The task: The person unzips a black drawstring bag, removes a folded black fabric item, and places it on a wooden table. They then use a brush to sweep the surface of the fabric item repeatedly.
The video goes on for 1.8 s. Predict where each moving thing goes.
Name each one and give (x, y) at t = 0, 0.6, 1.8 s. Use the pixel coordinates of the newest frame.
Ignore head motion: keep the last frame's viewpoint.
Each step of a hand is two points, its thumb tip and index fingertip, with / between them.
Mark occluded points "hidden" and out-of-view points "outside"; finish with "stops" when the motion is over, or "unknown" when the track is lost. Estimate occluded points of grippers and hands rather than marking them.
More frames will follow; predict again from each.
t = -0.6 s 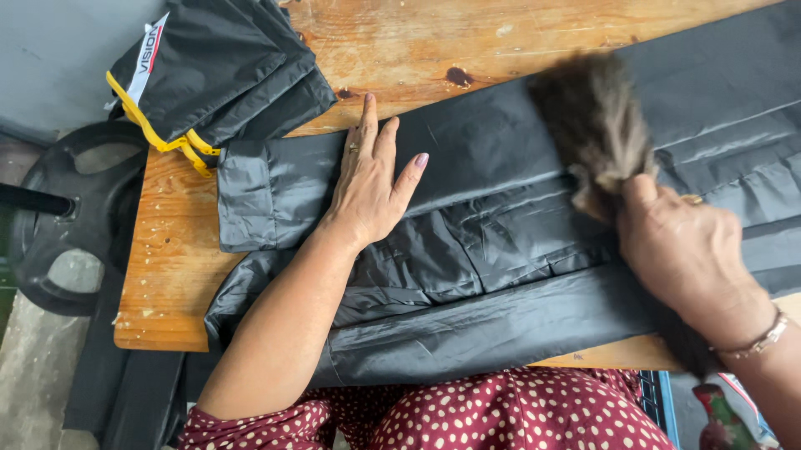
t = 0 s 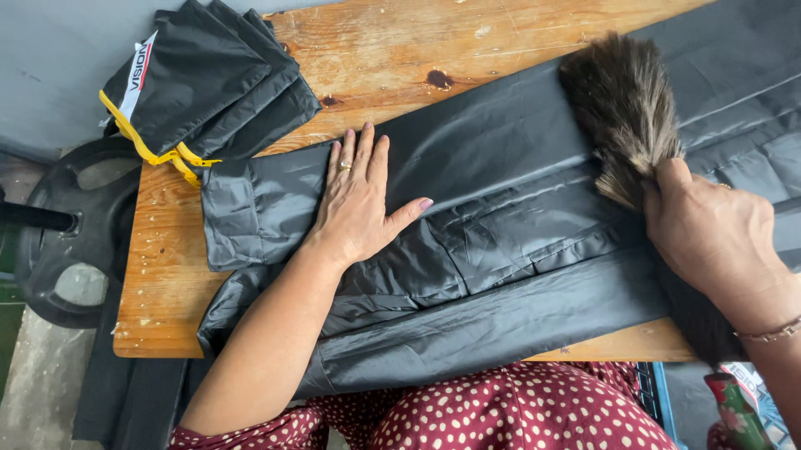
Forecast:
brown feather duster: (636, 155) (630, 157) (573, 198)
right hand: (647, 190)/(677, 194) (644, 192)/(670, 195) (595, 234)/(605, 222)

